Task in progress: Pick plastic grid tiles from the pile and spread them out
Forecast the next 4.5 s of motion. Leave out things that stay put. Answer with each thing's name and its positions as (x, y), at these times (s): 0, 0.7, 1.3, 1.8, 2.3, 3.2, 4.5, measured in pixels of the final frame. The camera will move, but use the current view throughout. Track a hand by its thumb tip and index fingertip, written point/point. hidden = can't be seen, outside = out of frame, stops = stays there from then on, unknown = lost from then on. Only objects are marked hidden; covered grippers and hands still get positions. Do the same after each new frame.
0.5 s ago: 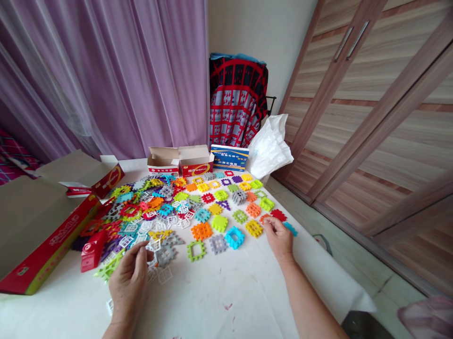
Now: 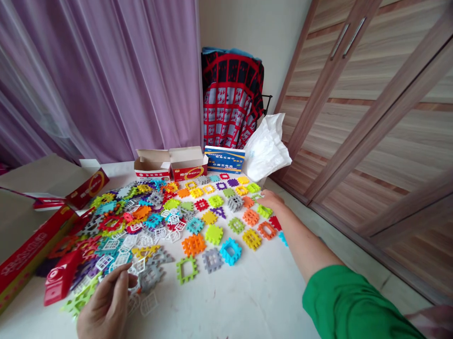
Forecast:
light green frame tile: (258, 197) (259, 196) (238, 225) (237, 225) (238, 225) hidden hidden
left hand: (128, 276)/(128, 269) (131, 277)/(131, 268) (131, 278)/(132, 268) (132, 277)/(133, 269) (131, 277)/(133, 268) (117, 277)/(124, 268) (167, 281)/(171, 276)
right hand: (256, 202)/(259, 197) (259, 203)/(258, 195) (241, 231)/(240, 221) (240, 232)/(240, 223) (240, 232)/(241, 223) (222, 227)/(220, 229) (178, 281)/(174, 256)

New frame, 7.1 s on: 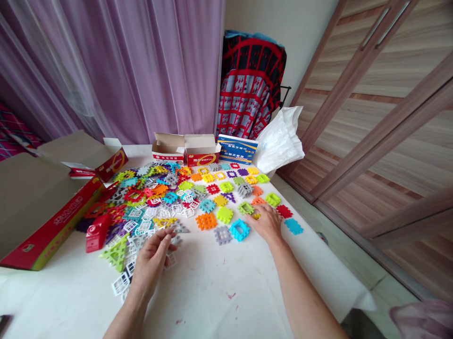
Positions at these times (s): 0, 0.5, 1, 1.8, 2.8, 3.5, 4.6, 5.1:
gray square frame tile: hidden hidden hidden hidden hidden (169, 208) (170, 206) (185, 221)
left hand: (173, 233)/(173, 230) (150, 230)/(152, 226) (130, 240)/(112, 231) (110, 217)/(109, 208) (144, 186)/(141, 181) (129, 229)/(135, 219) (121, 236)/(124, 227) (153, 234)/(152, 228)
right hand: (247, 215)/(252, 208) (254, 210)/(254, 207) (237, 210)/(234, 208) (169, 194)/(163, 191) (145, 183)/(147, 183) (184, 209)/(176, 206) (166, 210)/(175, 202) (188, 218)/(190, 213)

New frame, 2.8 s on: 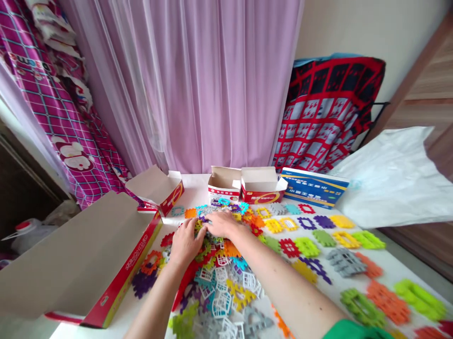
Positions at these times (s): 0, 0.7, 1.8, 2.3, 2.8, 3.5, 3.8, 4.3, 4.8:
gray square frame tile: hidden (239, 278) (233, 265) (265, 313) outside (367, 267) (350, 256) stops
pile of colorful plastic tiles: (209, 250) (212, 267) (211, 254) stops
left hand: (202, 226)/(198, 218) (192, 306)/(197, 285) (181, 308)/(183, 290) (225, 334)/(218, 309) outside outside/(257, 324) outside/(238, 324) outside/(238, 325) (226, 336)/(229, 309)
right hand: (203, 223)/(203, 221) (262, 289)/(246, 275) (230, 272)/(238, 259) (273, 313)/(270, 296) outside/(317, 322) (371, 287)/(382, 276) (354, 263)/(364, 254) (348, 261)/(355, 252) (358, 269)/(356, 255)

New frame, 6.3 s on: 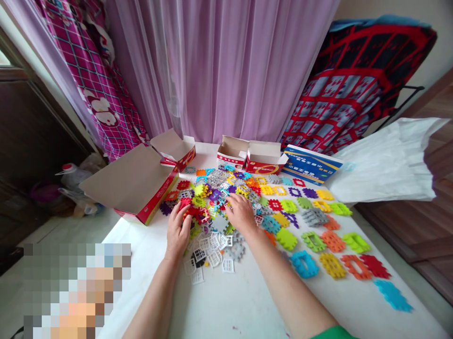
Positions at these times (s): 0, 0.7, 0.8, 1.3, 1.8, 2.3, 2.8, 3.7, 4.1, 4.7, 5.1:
gray grid tile: (236, 250) (240, 249) (240, 251) (250, 247) (254, 247) (324, 215) (321, 214) (304, 252) (299, 253) (301, 251) (303, 251)
left hand: (187, 215)/(190, 206) (219, 236)/(220, 223) (217, 235)/(219, 222) (216, 234)/(218, 221) (241, 242)/(239, 246) (238, 242)/(237, 243) (238, 243)/(236, 243) (211, 227)/(211, 225) stops
right hand: (226, 207)/(222, 200) (241, 252)/(243, 247) (238, 260)/(242, 249) (252, 256)/(253, 242) (254, 256)/(256, 242) (324, 217)/(332, 216) (320, 217)/(327, 216) (300, 260)/(312, 254) (296, 261)/(307, 253) stops

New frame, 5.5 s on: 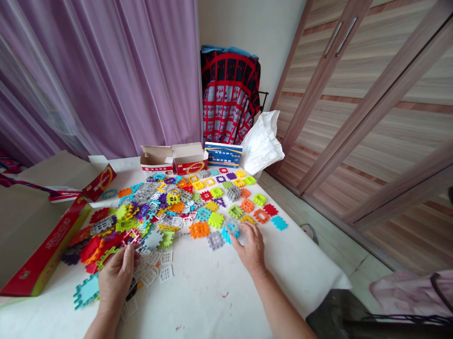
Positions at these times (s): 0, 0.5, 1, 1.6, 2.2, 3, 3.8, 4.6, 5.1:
gray grid tile: (231, 228) (232, 230) (200, 248) (200, 252) stops
solid gray tile: (154, 239) (154, 239) (154, 239) (154, 239) (154, 239) (154, 239) (154, 239) (156, 239) (167, 251)
left hand: (135, 246)/(138, 247) (135, 246)/(139, 249) (134, 246)/(140, 248) (134, 247)/(141, 249) (134, 247)/(142, 250) (135, 247)/(142, 250) (151, 249)/(155, 250) (128, 249)/(129, 245) (154, 252)/(159, 254)
right hand: (233, 234)/(239, 224) (233, 237)/(239, 228) (198, 256)/(207, 248) (202, 237)/(205, 233) (198, 236)/(197, 234) (200, 234)/(193, 228) (166, 241)/(167, 246) (158, 248)/(159, 233) (171, 261)/(171, 238)

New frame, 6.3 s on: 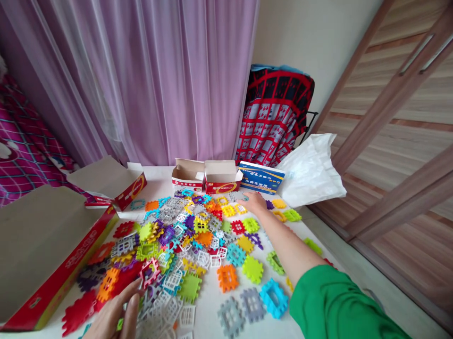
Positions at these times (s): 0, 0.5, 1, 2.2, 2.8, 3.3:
gray open frame tile: hidden hidden hidden (199, 213) (214, 230) (279, 227)
right hand: (238, 200)/(243, 194) (233, 198)/(239, 194) (242, 197)/(242, 194) (195, 217)/(206, 211) (213, 237)/(215, 218) (281, 234)/(287, 220)

